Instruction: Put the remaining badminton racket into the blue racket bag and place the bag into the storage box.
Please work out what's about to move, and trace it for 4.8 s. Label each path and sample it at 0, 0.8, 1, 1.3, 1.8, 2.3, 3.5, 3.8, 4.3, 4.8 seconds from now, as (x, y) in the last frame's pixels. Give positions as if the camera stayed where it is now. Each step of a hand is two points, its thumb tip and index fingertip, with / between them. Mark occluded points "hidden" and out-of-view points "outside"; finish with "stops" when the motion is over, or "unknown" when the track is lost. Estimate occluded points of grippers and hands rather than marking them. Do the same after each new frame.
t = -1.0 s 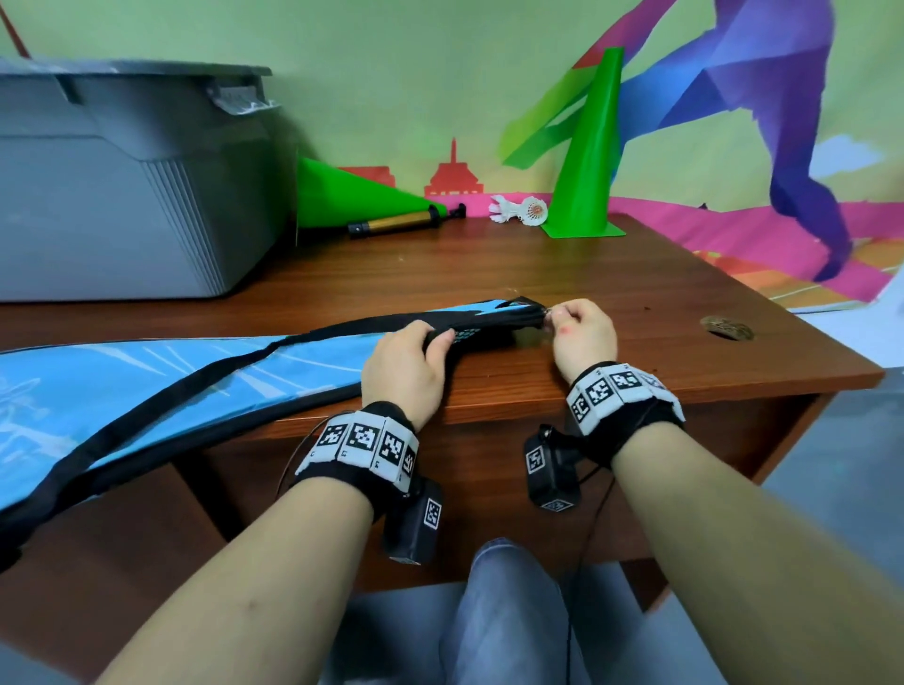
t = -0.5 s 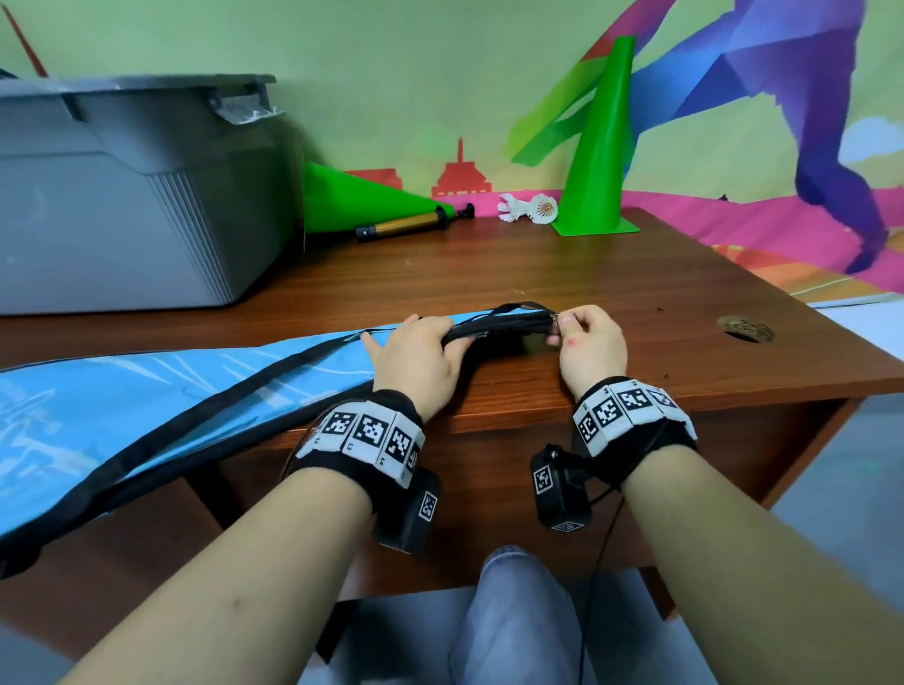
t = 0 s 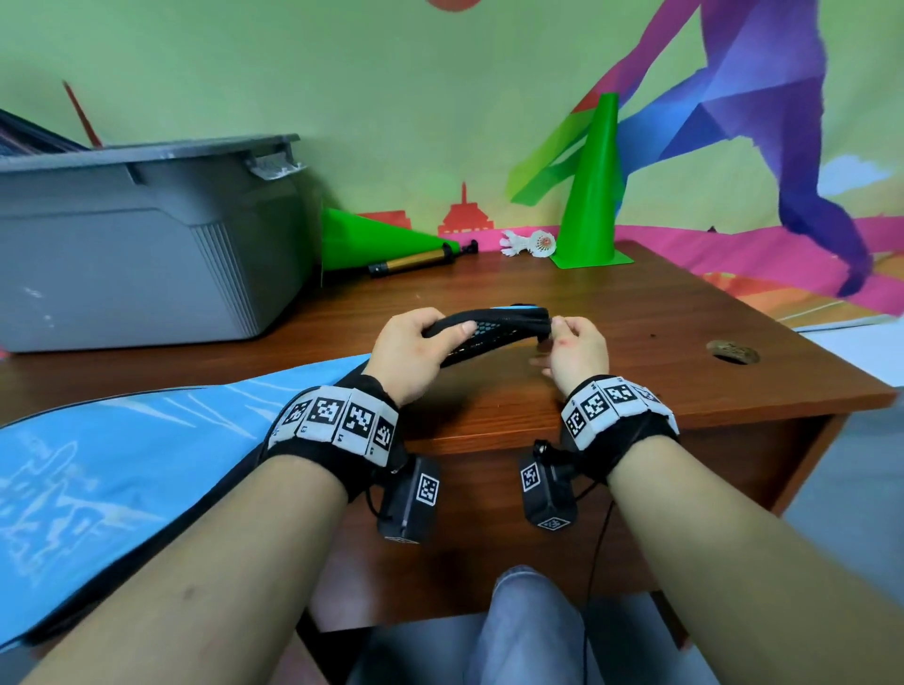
blue racket bag with black mesh: (233, 431) (249, 423) (277, 353) (292, 300) (296, 171) (208, 143) outside outside outside outside
left hand: (470, 322)/(449, 347) (222, 3)/(307, 81) (222, 84)/(251, 123) (260, 221)/(279, 235) outside/(194, 27) (51, 62)/(120, 109) outside outside outside outside
right hand: (558, 315)/(544, 328) (299, 234)/(305, 294) (296, 179)/(299, 234) (287, 76)/(314, 160) (350, 86)/(344, 158) (258, 2)/(275, 58) outside outside outside outside/(42, 50)

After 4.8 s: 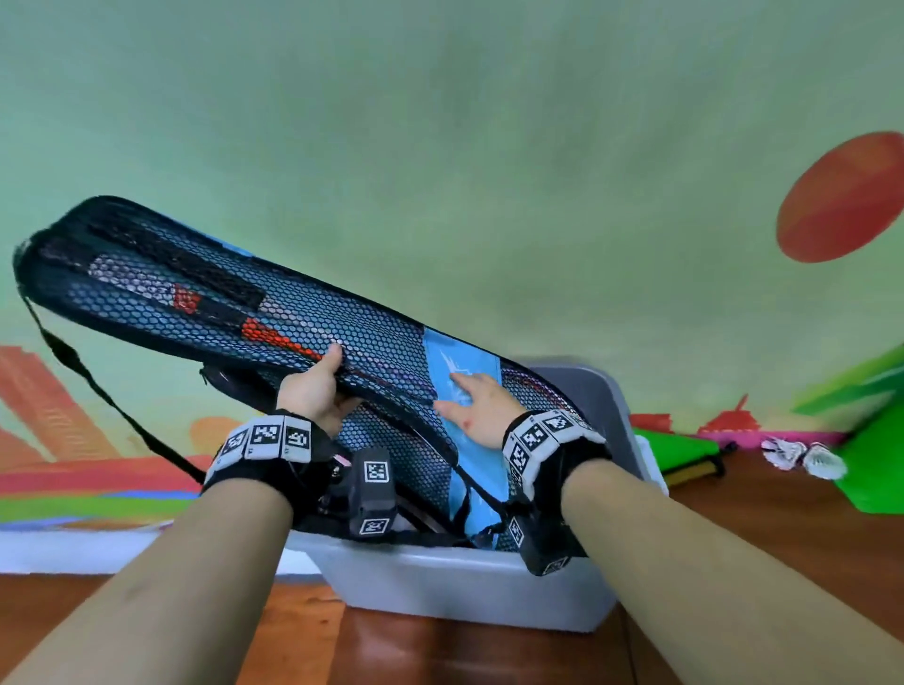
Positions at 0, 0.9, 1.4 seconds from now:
blue racket bag with black mesh: (356, 349) (377, 414) (386, 418)
left hand: (341, 343)/(348, 362) (387, 445)/(403, 444) (401, 447)/(408, 480)
right hand: (433, 402)/(452, 374) (453, 440)/(476, 422) (462, 453)/(486, 441)

